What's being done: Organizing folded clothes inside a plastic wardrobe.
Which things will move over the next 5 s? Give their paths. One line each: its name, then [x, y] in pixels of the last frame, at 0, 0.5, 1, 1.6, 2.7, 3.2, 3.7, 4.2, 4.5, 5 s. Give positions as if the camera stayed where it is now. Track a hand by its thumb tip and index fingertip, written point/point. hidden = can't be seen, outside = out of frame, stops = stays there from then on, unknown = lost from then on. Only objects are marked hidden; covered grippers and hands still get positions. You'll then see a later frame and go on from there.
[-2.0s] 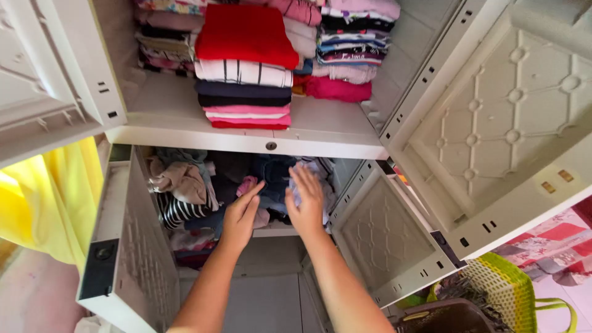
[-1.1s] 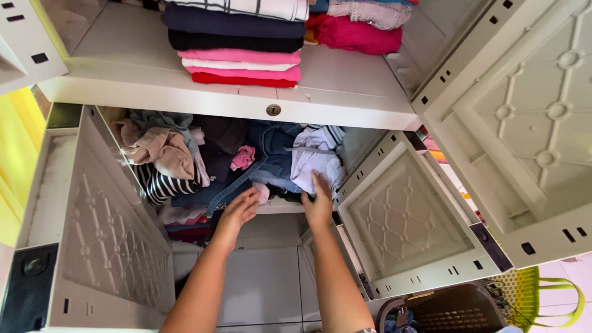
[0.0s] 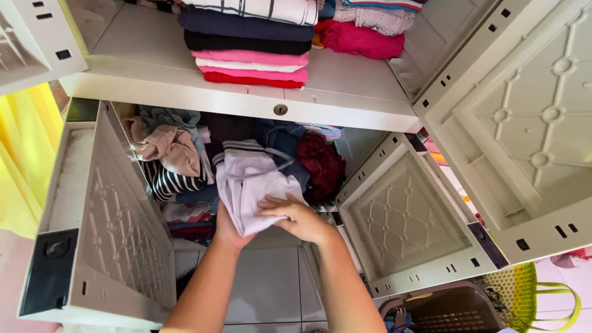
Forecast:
white shorts with striped waistband: [254, 185] [251, 183] [267, 177] [261, 191] [264, 204] [255, 191] [244, 201] [260, 219] stops
left hand: [232, 184]/[261, 176] [244, 204]/[260, 188] [225, 204]/[233, 191] [224, 220]/[222, 182] [225, 175]/[232, 170] [255, 180]/[254, 158] [246, 192]/[252, 174] [243, 189]/[258, 188] [261, 197]/[260, 178] [265, 203]/[257, 185]
right hand: [280, 224]/[259, 211] [261, 210]/[286, 178] [351, 184]/[328, 164] [345, 202]/[330, 177] [314, 180]/[299, 172] [263, 202]/[267, 171] [254, 225]/[261, 179] [277, 201]/[275, 191] [285, 193]/[304, 170] [283, 196]/[294, 187]

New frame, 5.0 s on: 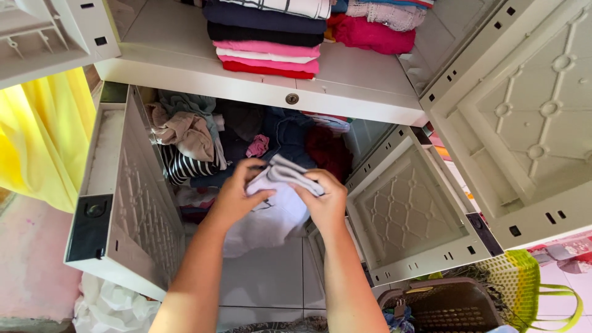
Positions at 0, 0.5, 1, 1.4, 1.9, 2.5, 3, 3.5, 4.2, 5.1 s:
white shorts with striped waistband: [271, 205] [283, 206] [290, 216] [283, 204] [265, 192] [278, 193] [275, 192] [283, 186] [280, 192] [288, 184]
left hand: [273, 193]/[266, 176] [267, 210]/[260, 186] [278, 221]/[286, 226] [253, 176]/[276, 172] [244, 169]/[264, 163] [237, 165]/[262, 164] [261, 170]/[258, 166] [263, 179]/[258, 160] [259, 186]/[253, 149] [263, 196]/[267, 185]
right hand: [291, 187]/[302, 178] [303, 183]/[312, 176] [323, 171]/[345, 150] [316, 175]/[319, 162] [303, 183]/[299, 169] [306, 178]/[312, 156] [308, 174]/[308, 170] [311, 184]/[320, 160] [298, 226]/[289, 190] [297, 202]/[301, 175]

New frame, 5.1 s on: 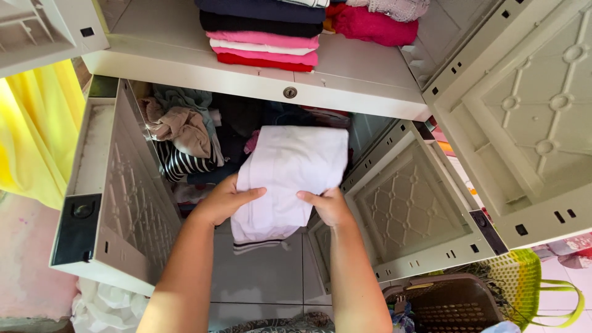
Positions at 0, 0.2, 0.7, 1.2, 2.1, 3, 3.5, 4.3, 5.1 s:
white shorts with striped waistband: [289, 180] [282, 199] [281, 215] [279, 214] [296, 178] [262, 183] [264, 182] [278, 200] [325, 164]
left hand: [263, 192]/[267, 181] [257, 195]/[266, 188] [253, 197]/[245, 202] [245, 207]/[246, 212] [242, 178]/[249, 192] [219, 172]/[251, 149] [213, 170]/[244, 148] [247, 181]/[275, 170] [294, 135]/[323, 139]
right hand: [298, 198]/[302, 171] [304, 196]/[308, 184] [310, 196]/[321, 198] [311, 209]/[315, 212] [300, 187]/[309, 164] [272, 191]/[294, 156] [305, 191]/[300, 185] [296, 196]/[295, 192] [371, 184]/[377, 145]

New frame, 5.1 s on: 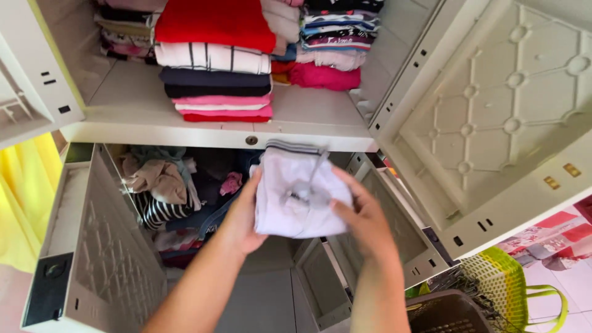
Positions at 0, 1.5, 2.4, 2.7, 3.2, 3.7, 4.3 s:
white shorts with striped waistband: [298, 192] [306, 97] [322, 100] stops
maroon pants: [299, 178] [299, 178] [299, 178] [299, 178] [299, 178] [256, 181] [229, 261]
left hand: [258, 172]/[287, 171] [293, 134]/[307, 108] [236, 213]/[229, 191] [236, 213]/[229, 191] [238, 213]/[231, 193] [257, 228]/[249, 191] [224, 236]/[222, 227]
right hand: [330, 206]/[333, 171] [319, 112]/[320, 98] [291, 207]/[293, 189] [295, 204]/[299, 188] [298, 206]/[300, 186] [246, 224]/[247, 190] [245, 252]/[254, 230]

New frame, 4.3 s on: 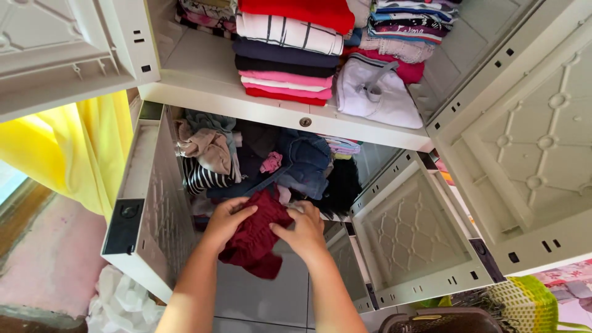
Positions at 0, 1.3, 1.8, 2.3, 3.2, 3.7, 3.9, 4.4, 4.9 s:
maroon pants: [256, 233] [270, 203] [269, 225] [272, 227] [262, 205] [259, 197] [257, 198] [260, 197] [261, 195]
left hand: [254, 208]/[252, 200] [271, 196]/[270, 182] [264, 193]/[275, 184] [276, 198]/[290, 193] [267, 190]/[263, 176] [252, 178]/[246, 164] [253, 179]/[244, 164] [254, 181]/[248, 164] [249, 178]/[244, 160]
right hand: [272, 228]/[284, 208] [298, 194]/[313, 179] [297, 209]/[301, 181] [295, 206]/[300, 194] [290, 205]/[282, 213] [293, 213]/[292, 194] [284, 217]/[283, 206] [295, 203]/[292, 197] [300, 202]/[291, 193]

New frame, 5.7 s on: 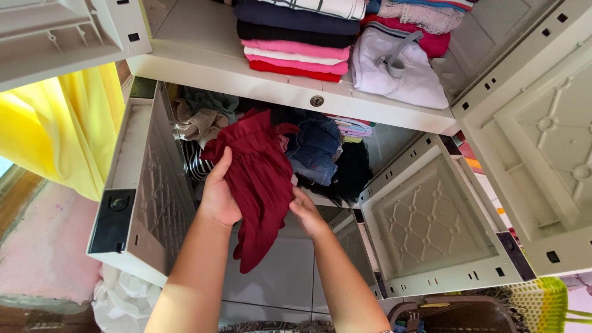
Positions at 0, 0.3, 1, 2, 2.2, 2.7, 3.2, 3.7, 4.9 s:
maroon pants: [258, 183] [258, 187] [274, 212] [265, 203] [263, 201] [268, 197] [269, 196] [272, 203] [278, 218]
left hand: [225, 148]/[257, 144] [226, 146]/[259, 144] [249, 168]/[270, 177] [247, 174]/[253, 170] [247, 173]/[252, 170] [243, 169]/[247, 164] [243, 167]/[241, 160] [254, 174]/[254, 162] [243, 167]/[224, 147]
right hand: [292, 204]/[284, 183] [285, 206]/[277, 203] [303, 188]/[294, 183] [293, 186]/[293, 174] [294, 184]/[293, 176] [300, 181]/[297, 171] [302, 181]/[305, 173] [302, 187]/[307, 169] [313, 181]/[319, 164]

